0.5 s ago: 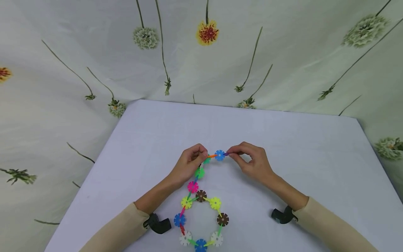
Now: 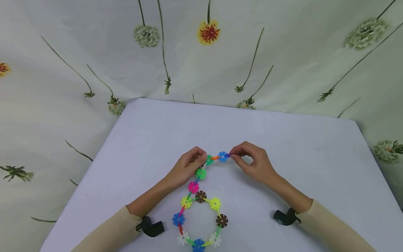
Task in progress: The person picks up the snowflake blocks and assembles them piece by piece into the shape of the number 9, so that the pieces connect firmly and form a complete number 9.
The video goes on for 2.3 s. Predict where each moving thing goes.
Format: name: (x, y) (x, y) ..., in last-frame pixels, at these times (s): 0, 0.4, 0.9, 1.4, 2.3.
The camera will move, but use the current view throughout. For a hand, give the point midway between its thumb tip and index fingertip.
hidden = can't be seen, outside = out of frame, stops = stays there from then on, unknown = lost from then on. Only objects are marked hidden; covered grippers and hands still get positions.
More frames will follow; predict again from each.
multicolored snowflake block number 9: (201, 197) (203, 198) (210, 184) (215, 165) (246, 149)
left hand: (199, 159) (184, 203) (190, 185) (198, 154) (206, 135)
right hand: (224, 156) (230, 161) (242, 161) (241, 169) (248, 146)

